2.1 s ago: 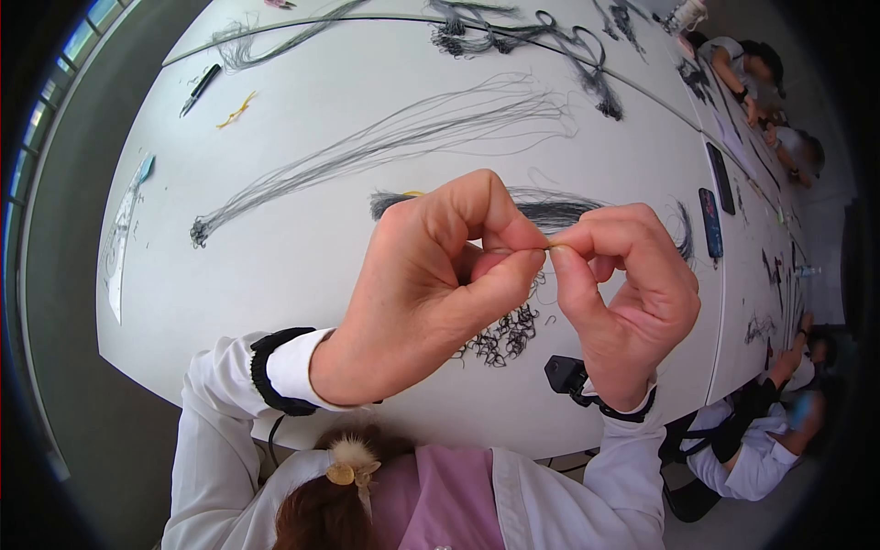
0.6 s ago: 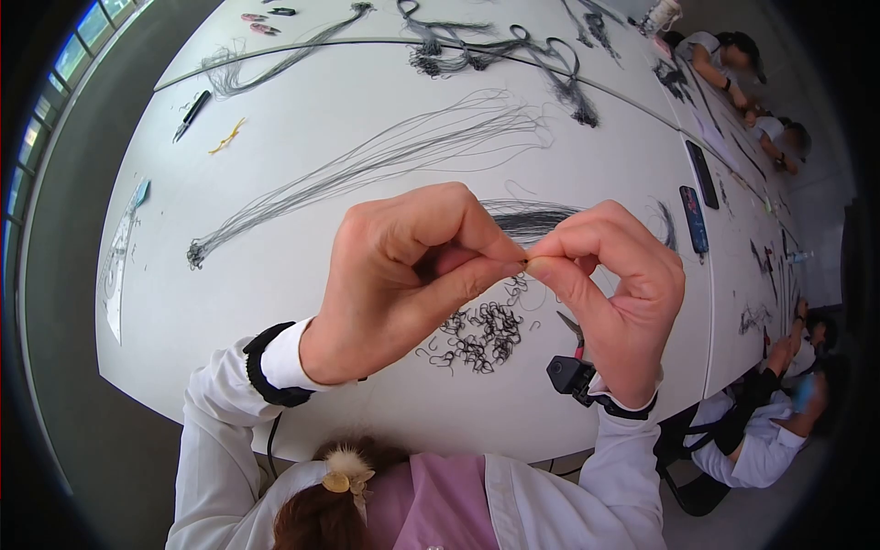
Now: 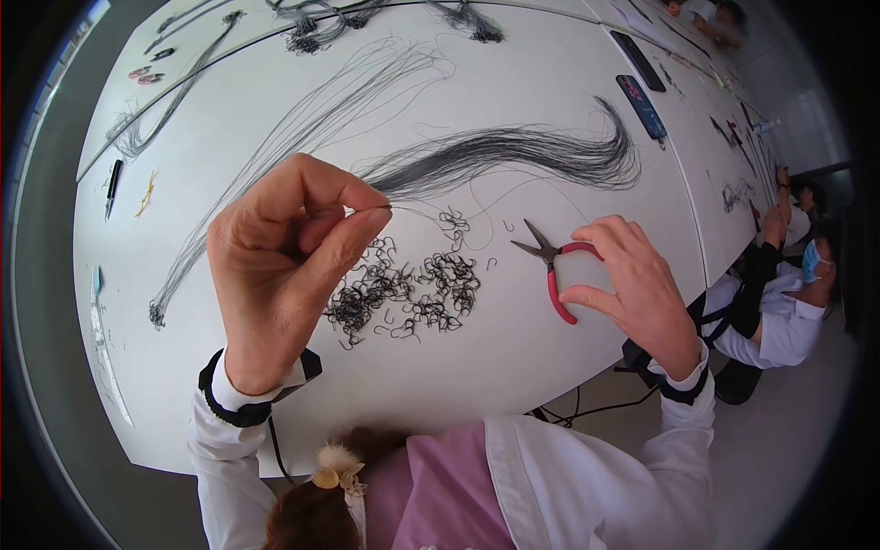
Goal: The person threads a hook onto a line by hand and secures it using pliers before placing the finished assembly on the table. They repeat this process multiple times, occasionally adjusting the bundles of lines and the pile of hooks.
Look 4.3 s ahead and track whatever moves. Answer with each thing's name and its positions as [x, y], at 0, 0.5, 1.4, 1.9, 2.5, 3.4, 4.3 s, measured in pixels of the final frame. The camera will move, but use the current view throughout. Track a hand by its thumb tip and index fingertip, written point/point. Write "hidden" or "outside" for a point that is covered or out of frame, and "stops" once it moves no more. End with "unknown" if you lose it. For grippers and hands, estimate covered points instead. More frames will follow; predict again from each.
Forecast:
red-handled pliers: [554, 261] [560, 252] [513, 254] [516, 269] [667, 219] [727, 238] [689, 283]
thin fishing line with hook: [433, 214] [450, 241] [421, 230] [425, 242] [472, 209] [522, 219] [477, 239]
left hand: [378, 216]/[365, 209] [406, 242]/[386, 237] [401, 245]/[380, 235] [388, 254]/[375, 247] [317, 251]/[302, 250] [318, 274]/[305, 269] [305, 246]/[289, 256]
right hand: [567, 294]/[581, 240] [572, 285]/[573, 249] [551, 275]/[534, 223] [557, 288]/[531, 245] [662, 267]/[662, 226] [713, 263]/[726, 231] [680, 318]/[692, 279]

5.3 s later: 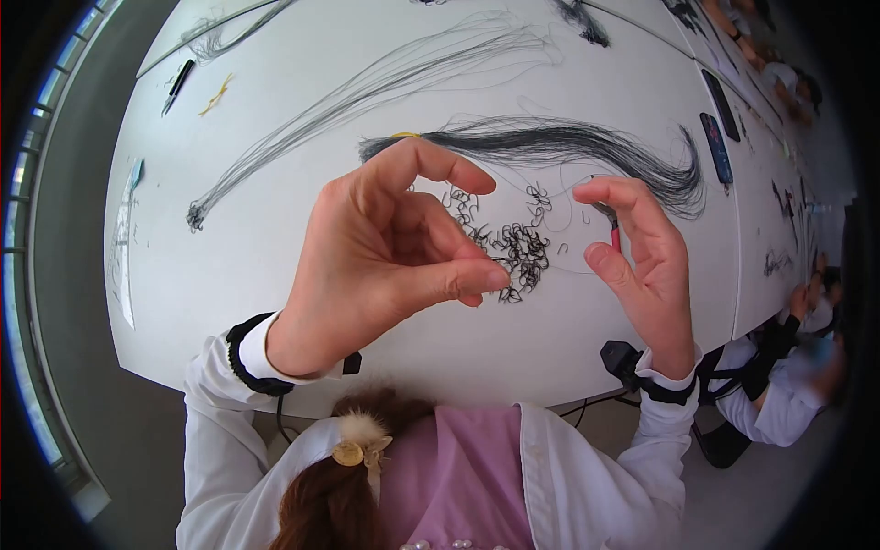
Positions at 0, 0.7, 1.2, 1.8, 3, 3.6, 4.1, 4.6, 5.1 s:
thin fishing line with hook: [529, 282] [502, 240] [502, 238] [502, 247] [505, 258] [409, 222] [310, 147] [328, 116] [365, 102]
left hand: [497, 278]/[476, 191] [491, 254]/[461, 175] [477, 254]/[455, 159] [467, 259]/[458, 186] [472, 283]/[465, 226] [324, 244]/[318, 244] [188, 239]/[185, 245] [190, 225]/[186, 224] [195, 219]/[187, 226]
right hand: [577, 248]/[594, 185] [513, 240]/[518, 225] [516, 236]/[525, 225] [525, 248]/[525, 239] [516, 251]/[515, 243] [477, 217]/[480, 216] [567, 47]/[577, 51] [553, 5]/[556, 6] [590, 45]/[583, 43]

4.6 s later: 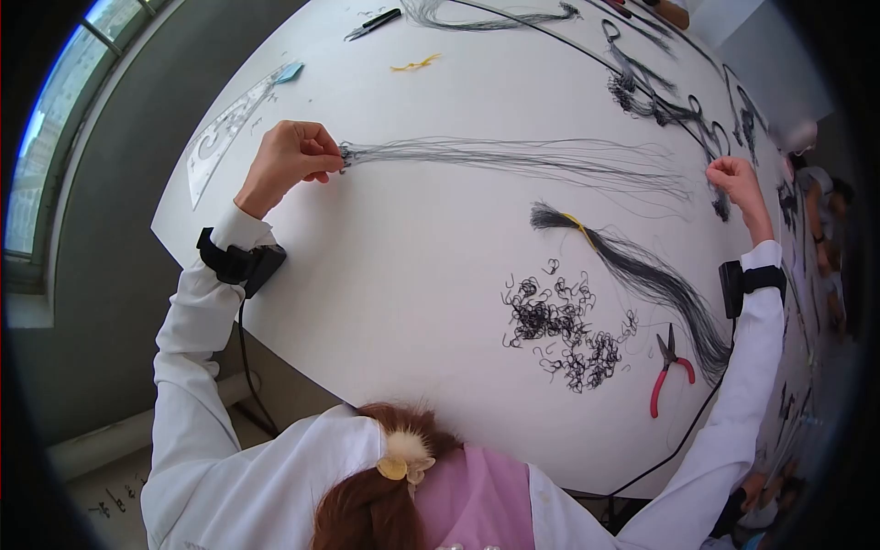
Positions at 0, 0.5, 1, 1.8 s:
thin fishing line with hook: [523, 162] [565, 176] stops
left hand: [338, 163]/[335, 159] [346, 160]/[334, 162] [441, 163]/[434, 169] [576, 247]/[585, 230]
right hand: [711, 174]/[712, 175] [721, 224]/[716, 218] [642, 298]/[643, 288] [623, 254]/[625, 254]

